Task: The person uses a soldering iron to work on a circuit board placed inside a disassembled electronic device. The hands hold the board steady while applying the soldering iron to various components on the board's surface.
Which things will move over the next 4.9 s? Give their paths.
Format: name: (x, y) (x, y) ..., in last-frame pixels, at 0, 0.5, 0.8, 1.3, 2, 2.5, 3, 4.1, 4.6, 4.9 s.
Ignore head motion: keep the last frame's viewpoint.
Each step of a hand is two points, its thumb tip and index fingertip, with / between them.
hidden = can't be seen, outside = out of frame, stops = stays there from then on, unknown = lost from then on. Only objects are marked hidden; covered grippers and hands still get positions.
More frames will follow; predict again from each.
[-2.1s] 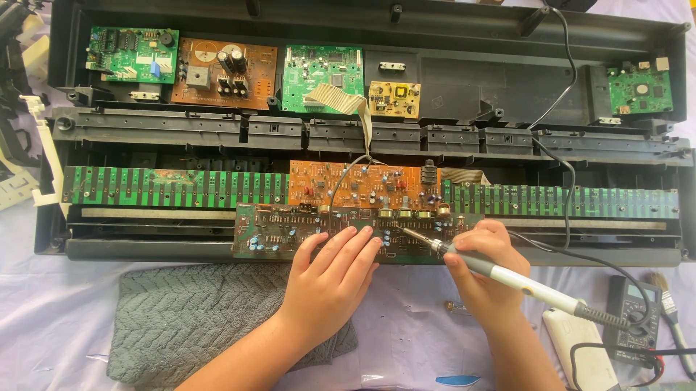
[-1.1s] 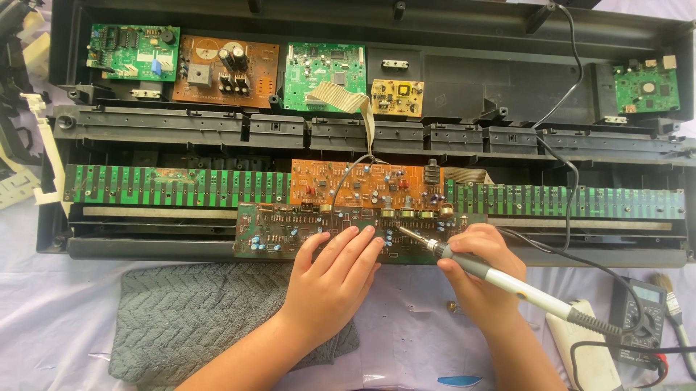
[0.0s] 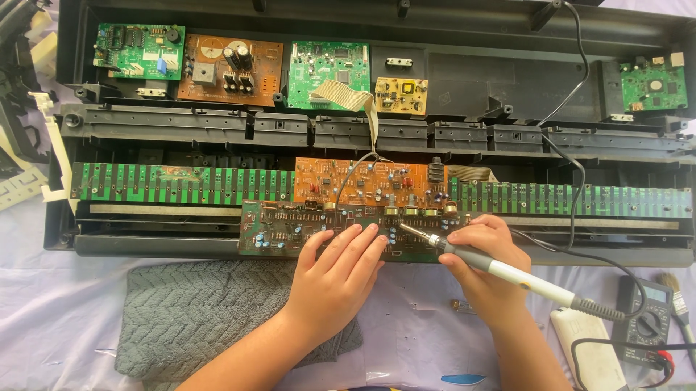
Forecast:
white and gray soldering iron: (509, 273) (520, 271) (520, 271) (516, 274) (520, 276) (520, 279) (522, 284) (514, 301) (495, 310) (500, 314)
right hand: (435, 258)/(452, 242) (447, 254)/(461, 239) (451, 251)/(462, 242) (447, 256)/(458, 246) (452, 253)/(462, 247) (451, 253)/(462, 249) (460, 250)/(468, 250) (458, 254)/(467, 262) (435, 267)/(446, 264) (439, 271)/(449, 267)

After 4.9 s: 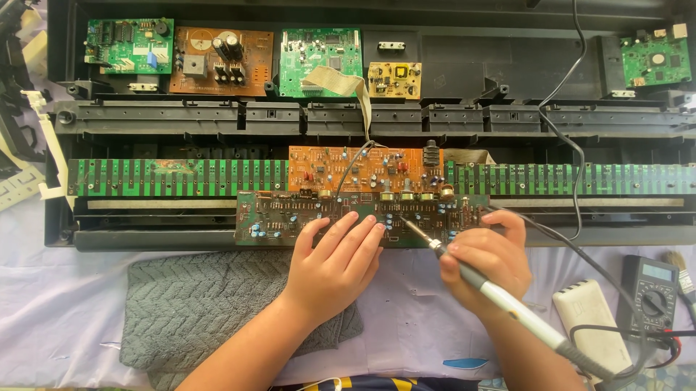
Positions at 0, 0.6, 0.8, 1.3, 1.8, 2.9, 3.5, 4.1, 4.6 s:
white and gray soldering iron: (498, 296) (499, 296) (493, 291) (492, 298) (503, 298) (510, 292) (514, 286) (521, 286) (527, 281)
right hand: (437, 255)/(447, 250) (436, 253)/(447, 252) (432, 250)/(444, 248) (429, 257)/(438, 256) (448, 251)/(457, 259) (457, 243)/(463, 255) (465, 241)/(471, 254) (469, 240)/(475, 255) (483, 239)/(488, 252)

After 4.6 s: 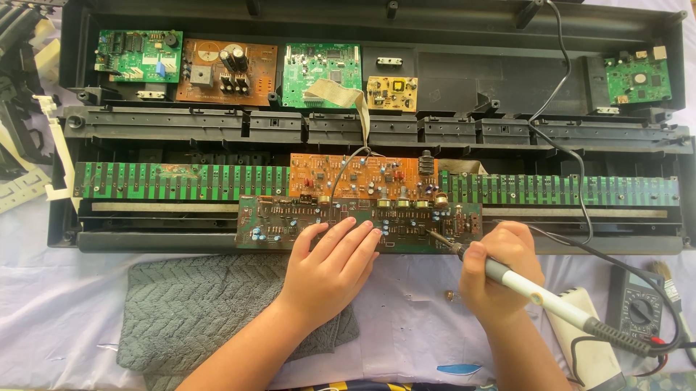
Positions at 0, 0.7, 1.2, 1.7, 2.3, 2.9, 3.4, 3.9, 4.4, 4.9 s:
white and gray soldering iron: (520, 285) (511, 291) (512, 291) (513, 280) (509, 291) (536, 253) (520, 163) (532, 162) (535, 170) (535, 169)
left hand: (371, 247)/(377, 231) (371, 245)/(377, 230) (371, 245)/(377, 229) (370, 246)/(376, 229) (370, 251)/(375, 233) (391, 275)/(402, 268) (381, 265)/(404, 237) (382, 261)/(393, 219) stops
right hand: (477, 244)/(482, 257) (467, 247)/(471, 258) (465, 243)/(470, 253) (463, 238)/(470, 250) (464, 242)/(471, 251) (484, 222)/(490, 226) (471, 169)/(477, 177) (481, 168)/(483, 172) (480, 177)/(484, 180) (480, 176)/(485, 180)

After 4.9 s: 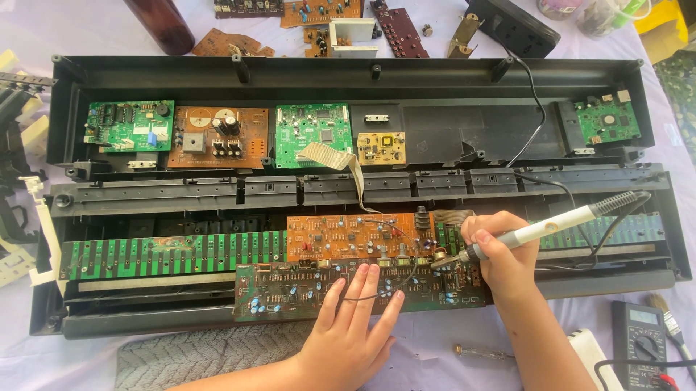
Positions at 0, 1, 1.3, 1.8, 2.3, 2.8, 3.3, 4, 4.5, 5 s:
white and gray soldering iron: (533, 232) (530, 230) (530, 230) (529, 231) (529, 229) (529, 230) (521, 224) stops
left hand: (388, 337)/(399, 292) (388, 338)/(399, 292) (388, 338)/(398, 292) (387, 337)/(398, 291) (386, 336)/(398, 291) (388, 337)/(400, 293) (408, 269)/(408, 248) (416, 263)/(420, 258) stops
right hand: (479, 239)/(485, 243) (479, 237)/(484, 240) (479, 237)/(485, 240) (479, 237)/(484, 240) (479, 236)/(485, 240) (480, 237)/(485, 241) (471, 232)/(478, 237) (464, 223)/(464, 236) stops

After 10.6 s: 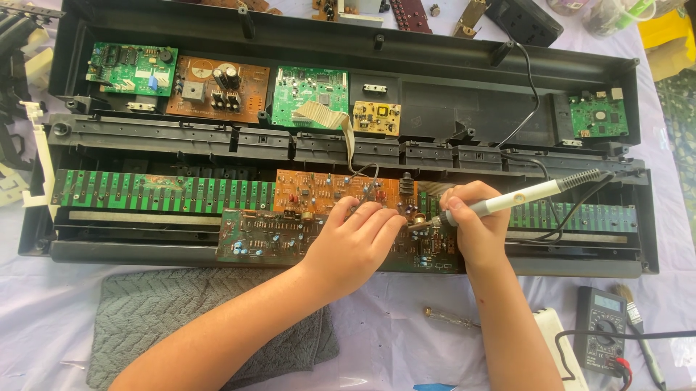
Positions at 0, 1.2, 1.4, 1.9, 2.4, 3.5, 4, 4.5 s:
left hand: (391, 224)/(401, 218) (368, 224)/(389, 218) (358, 265)/(361, 224) (346, 253)/(337, 212) (345, 252)/(335, 212) (343, 251)/(339, 225) (342, 250)/(331, 227) (344, 250)/(337, 224)

